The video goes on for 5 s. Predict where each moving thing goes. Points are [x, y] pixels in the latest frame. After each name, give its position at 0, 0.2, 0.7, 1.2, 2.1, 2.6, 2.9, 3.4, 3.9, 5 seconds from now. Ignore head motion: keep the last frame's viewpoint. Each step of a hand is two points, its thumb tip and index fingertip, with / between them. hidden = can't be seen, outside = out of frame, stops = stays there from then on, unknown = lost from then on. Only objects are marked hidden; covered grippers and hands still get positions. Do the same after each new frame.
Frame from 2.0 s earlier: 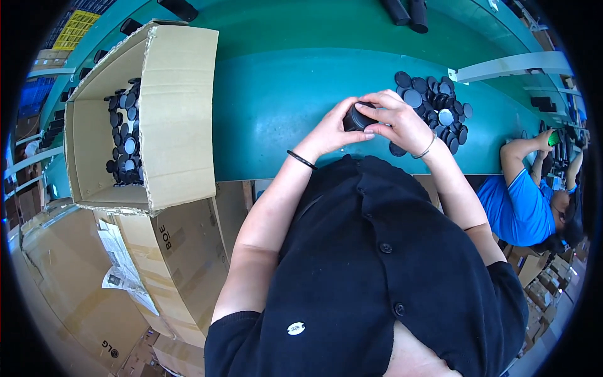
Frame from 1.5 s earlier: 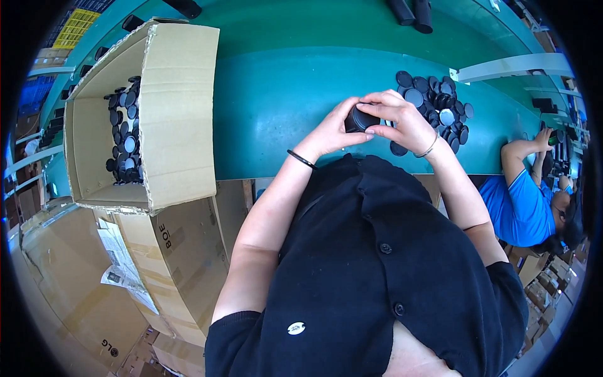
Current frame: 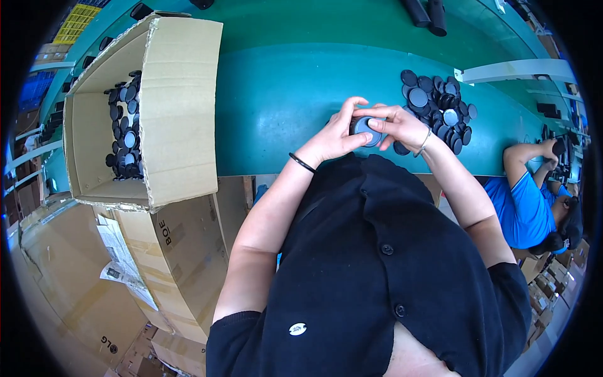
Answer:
black cylindrical tube: [360, 129] [358, 127] [358, 126] [357, 30] [409, 4] stops
black cylindrical tube: [201, 3] [201, 3] [201, 3] [201, 3] outside [342, 104] [352, 106] [362, 116] [353, 111] [348, 119]
round black cap: [367, 131] [366, 128] [365, 128] [371, 50] hidden hidden hidden hidden hidden hidden
round black cap: hidden hidden hidden hidden hidden [410, 74] [405, 81] [377, 99] [371, 103] [364, 111]
left hand: [371, 138]/[364, 102] [370, 140]/[363, 100] [372, 142]/[359, 98] [332, 115]/[309, 88] [295, 101]/[288, 89] [351, 126]/[335, 88] [357, 127]/[345, 95] [368, 139]/[366, 103] [366, 130]/[355, 94] [376, 128]/[359, 95]
right hand: [369, 123]/[357, 116] [363, 118]/[352, 112] [372, 116]/[355, 110] [378, 51]/[361, 34] outside [371, 103]/[370, 77] [407, 90]/[414, 72] [378, 118]/[377, 85] [373, 122]/[367, 82] [374, 131]/[360, 104]

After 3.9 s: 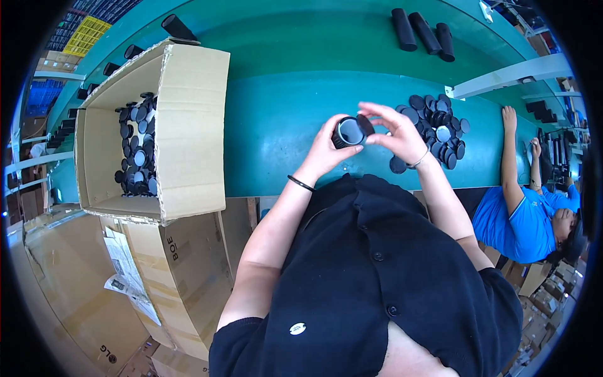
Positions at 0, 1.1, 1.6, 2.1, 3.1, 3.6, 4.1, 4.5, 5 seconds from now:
black cylindrical tube: [347, 134] [344, 140] [345, 142] [346, 148] [340, 153] [344, 154] [337, 129] [375, 27] [391, 29]
black cylindrical tube: [178, 28] [178, 28] [178, 28] [178, 28] [178, 28] [178, 28] [178, 28] [178, 28] [193, 17]
round black cap: [365, 125] [358, 133] [361, 137] [362, 151] [366, 171] [371, 173] [345, 130] hidden hidden
left hand: [362, 151]/[351, 119] [371, 149]/[355, 119] [371, 153]/[358, 122] [366, 157]/[354, 119] [376, 181]/[370, 136] [378, 188]/[376, 142] [359, 144]/[333, 100] [304, 146]/[298, 135] [294, 147]/[291, 139]
right hand: [367, 143]/[360, 106] [369, 151]/[355, 127] [369, 153]/[354, 132] [360, 138]/[348, 135] [372, 172]/[359, 158] [372, 174]/[365, 160] [352, 133]/[340, 117] [381, 44]/[365, 32] [218, 18]/[210, 3]

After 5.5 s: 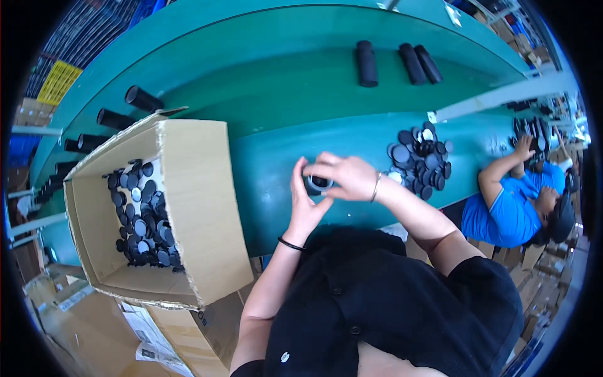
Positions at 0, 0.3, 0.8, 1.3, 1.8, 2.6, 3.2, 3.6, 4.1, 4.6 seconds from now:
black cylindrical tube: [318, 183] [352, 195] [368, 202] [365, 206] [356, 204] stops
round black cap: hidden [403, 136] [377, 162] [364, 168] [361, 176] [360, 186] stops
left hand: [329, 189]/[305, 162] [356, 203]/[340, 175] [367, 206]/[362, 178] [370, 207]/[362, 179] [365, 205]/[354, 178] [363, 196]/[348, 166] [372, 197]/[355, 172] stops
right hand: [330, 189]/[310, 169] [402, 140]/[403, 126] [385, 174]/[375, 151] [373, 179]/[363, 154] [373, 181]/[352, 159] [365, 197]/[354, 173] [370, 201]/[356, 180] [371, 199]/[362, 176] [369, 199]/[360, 178] [368, 200]/[358, 180]

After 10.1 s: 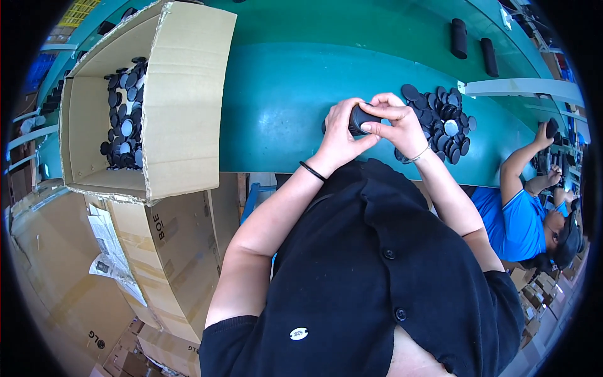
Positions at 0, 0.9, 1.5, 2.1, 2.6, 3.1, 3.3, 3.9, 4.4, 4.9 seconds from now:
black cylindrical tube: [354, 122] [360, 125] [362, 126] [357, 134] [360, 131] [362, 133] [365, 129] [359, 141] [366, 146] [364, 91]
round black cap: [367, 118] [375, 126] [378, 131] [379, 150] [375, 135] [367, 127] [370, 124] [376, 124] [377, 152] [386, 114]
left hand: [376, 137]/[362, 104] [380, 142]/[369, 110] [383, 149]/[374, 118] [383, 152]/[380, 128] [378, 151]/[368, 120] [359, 122]/[364, 112] [363, 124]/[366, 112] [382, 156]/[366, 121] [376, 170]/[381, 124] [376, 137]/[394, 80]
right hand: [365, 131]/[361, 108] [372, 135]/[366, 106] [371, 124]/[364, 110] [375, 137]/[364, 117] [383, 125]/[376, 106] [367, 132]/[359, 125] [364, 133]/[358, 124] [380, 118]/[366, 130] [381, 147]/[367, 133] [384, 102]/[373, 93]

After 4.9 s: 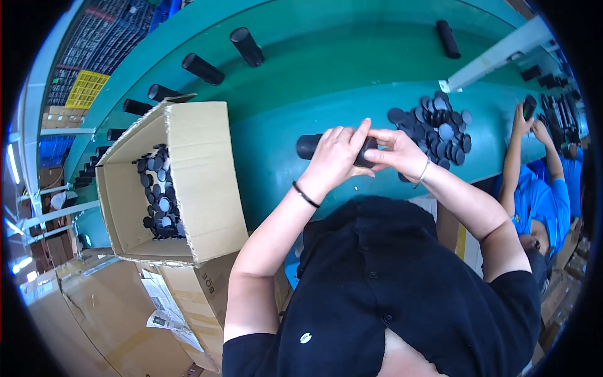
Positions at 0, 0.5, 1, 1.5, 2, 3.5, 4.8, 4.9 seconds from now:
black cylindrical tube: [335, 149] [392, 39] [393, 49] stops
black cylindrical tube: [247, 47] [253, 44] [306, 90] [349, 152] [356, 164] [352, 157] stops
round black cap: hidden hidden [397, 119] [392, 128] [381, 133] [360, 147] [367, 149] [365, 150]
left hand: [370, 174]/[367, 120] [263, 48]/[233, 47] [315, 93]/[301, 73] [360, 163]/[347, 135] [367, 178]/[361, 143] [372, 166]/[354, 136] [377, 167]/[362, 140] [373, 164]/[359, 140]
right hand: [365, 144]/[356, 137] [397, 68]/[402, 49] [401, 123]/[395, 104] [407, 121]/[379, 114] [399, 136]/[383, 113] [365, 162]/[357, 143] [375, 162]/[362, 145] [370, 168]/[360, 148]

